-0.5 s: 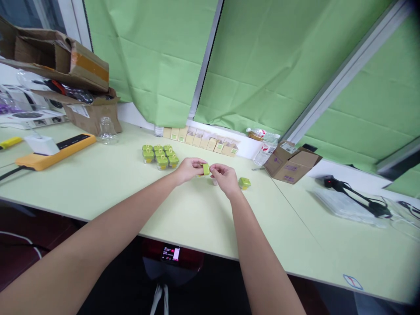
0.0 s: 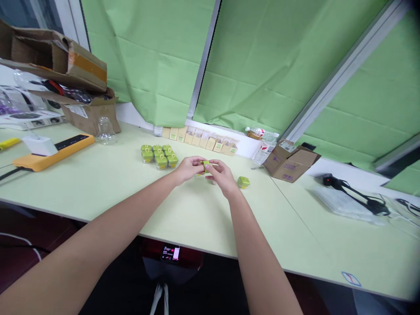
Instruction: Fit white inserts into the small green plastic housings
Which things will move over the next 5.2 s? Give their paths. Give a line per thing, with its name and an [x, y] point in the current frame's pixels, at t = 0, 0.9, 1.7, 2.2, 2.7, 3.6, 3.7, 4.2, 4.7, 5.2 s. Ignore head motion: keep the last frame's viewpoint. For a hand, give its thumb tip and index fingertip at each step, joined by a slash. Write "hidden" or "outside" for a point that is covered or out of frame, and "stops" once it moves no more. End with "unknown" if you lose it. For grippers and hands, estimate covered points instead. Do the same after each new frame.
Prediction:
small green plastic housing: [207, 166] [212, 173] [205, 187] [205, 187] [205, 187] [205, 187] [205, 187] [204, 183] [204, 177] [203, 173]
left hand: [208, 167]/[207, 162] [201, 164]/[200, 164] [207, 165]/[203, 165] [202, 160]/[200, 159] [200, 169]/[201, 168] [198, 168]/[200, 167] [199, 168]/[201, 168] [204, 191]/[208, 181] [202, 183]/[209, 174] [204, 178]/[210, 170]
right hand: [207, 165]/[208, 163] [213, 171]/[210, 169] [205, 169]/[206, 162] [216, 164]/[212, 162] [220, 164]/[216, 163] [217, 166]/[214, 165] [217, 166]/[214, 165] [218, 166]/[215, 165] [216, 166]/[214, 165] [209, 171]/[207, 170]

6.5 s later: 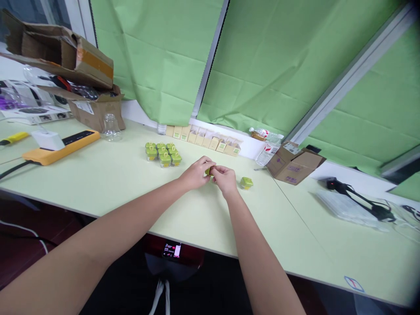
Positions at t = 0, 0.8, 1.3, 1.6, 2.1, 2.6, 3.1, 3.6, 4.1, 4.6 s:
small green plastic housing: [208, 171] [209, 167] [208, 170] [207, 168] [207, 169] [207, 167] [211, 166] stops
left hand: [208, 175]/[218, 167] [209, 171]/[217, 162] [208, 172]/[219, 164] [207, 171]/[217, 162] [207, 171]/[217, 163] [207, 171]/[217, 162] [209, 171]/[219, 162] [209, 165]/[213, 161] [209, 163]/[210, 162] [211, 164]/[212, 164]
right hand: [212, 170]/[209, 170] [214, 166]/[211, 167] [212, 166]/[209, 168] [212, 166]/[206, 167] [209, 166]/[208, 166] [211, 165]/[208, 165] [211, 164]/[214, 163] stops

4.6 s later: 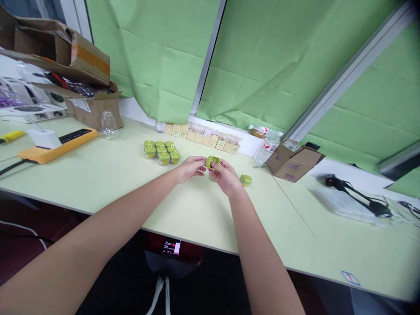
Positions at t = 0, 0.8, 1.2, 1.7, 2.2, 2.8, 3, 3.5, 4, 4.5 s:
small green plastic housing: [213, 162] [206, 157] [204, 157] [204, 159] [205, 161] [206, 163] stops
white insert: [214, 177] [215, 176] [217, 165] [212, 163] [218, 168] stops
left hand: [210, 162]/[211, 162] [206, 153]/[205, 158] [204, 152]/[202, 157] [204, 153]/[202, 158] [205, 156]/[203, 160] [207, 158]/[204, 162] stops
right hand: [212, 163]/[213, 161] [213, 174]/[215, 176] [217, 162]/[220, 161] [211, 165]/[210, 158] [218, 169]/[218, 162] unknown

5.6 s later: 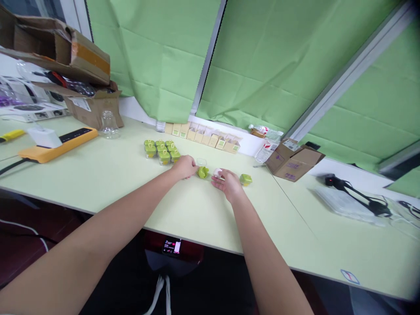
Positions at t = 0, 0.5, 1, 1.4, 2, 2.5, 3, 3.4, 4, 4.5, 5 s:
white insert: [218, 173] [215, 167] [212, 167] [211, 165] [213, 169] stops
left hand: [199, 167]/[196, 170] [215, 174]/[219, 163] [213, 170]/[215, 165] [213, 170]/[216, 161] [211, 169]/[216, 167] [214, 171]/[219, 166] [211, 169]/[216, 163] [212, 171]/[215, 168] [215, 171]/[219, 167] stops

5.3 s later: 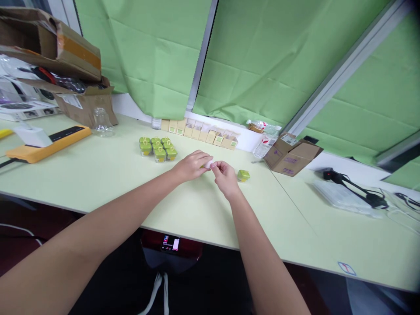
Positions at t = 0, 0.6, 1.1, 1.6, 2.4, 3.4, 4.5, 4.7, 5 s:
white insert: [210, 164] [209, 167] [211, 167] [206, 163] [209, 167] [209, 166] [221, 160] [220, 161] [217, 159]
left hand: [210, 166]/[215, 160] [210, 167]/[213, 164] [210, 167]/[214, 164] [208, 166]/[212, 162] [210, 168]/[214, 165] [209, 168]/[213, 164] [197, 174]/[205, 166] [197, 175]/[206, 166] [199, 171]/[205, 163]
right hand: [212, 163]/[212, 167] [211, 166]/[210, 169] [213, 167]/[214, 169] [215, 165]/[217, 163] [210, 167]/[210, 169] [213, 167]/[214, 170] [220, 154]/[225, 159] [220, 155]/[225, 159] [217, 155]/[220, 158]

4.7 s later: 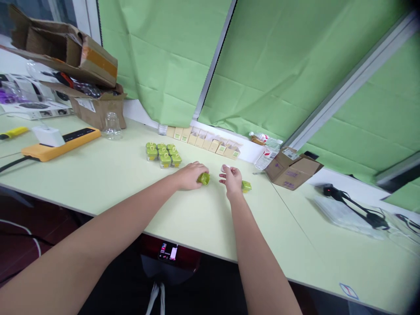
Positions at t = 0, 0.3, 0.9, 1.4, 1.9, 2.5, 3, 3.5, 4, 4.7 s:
small green plastic housing: [204, 179] [205, 174] [205, 166] [205, 166] [206, 167] [207, 163] stops
white insert: [223, 171] [220, 168] [214, 168] [212, 167] [210, 167] [212, 164] stops
left hand: [200, 183]/[209, 175] [202, 180]/[208, 172] [203, 171]/[210, 163] [202, 171]/[210, 164] [203, 171]/[211, 164] [208, 159]/[210, 161] stops
right hand: [224, 165]/[227, 169] [221, 165]/[223, 168] [216, 167]/[215, 165] [210, 168]/[213, 165] [209, 168]/[211, 164] [212, 164]/[214, 162] [208, 169]/[212, 160] [208, 168]/[212, 160] [208, 169]/[210, 160] [209, 163]/[212, 159]

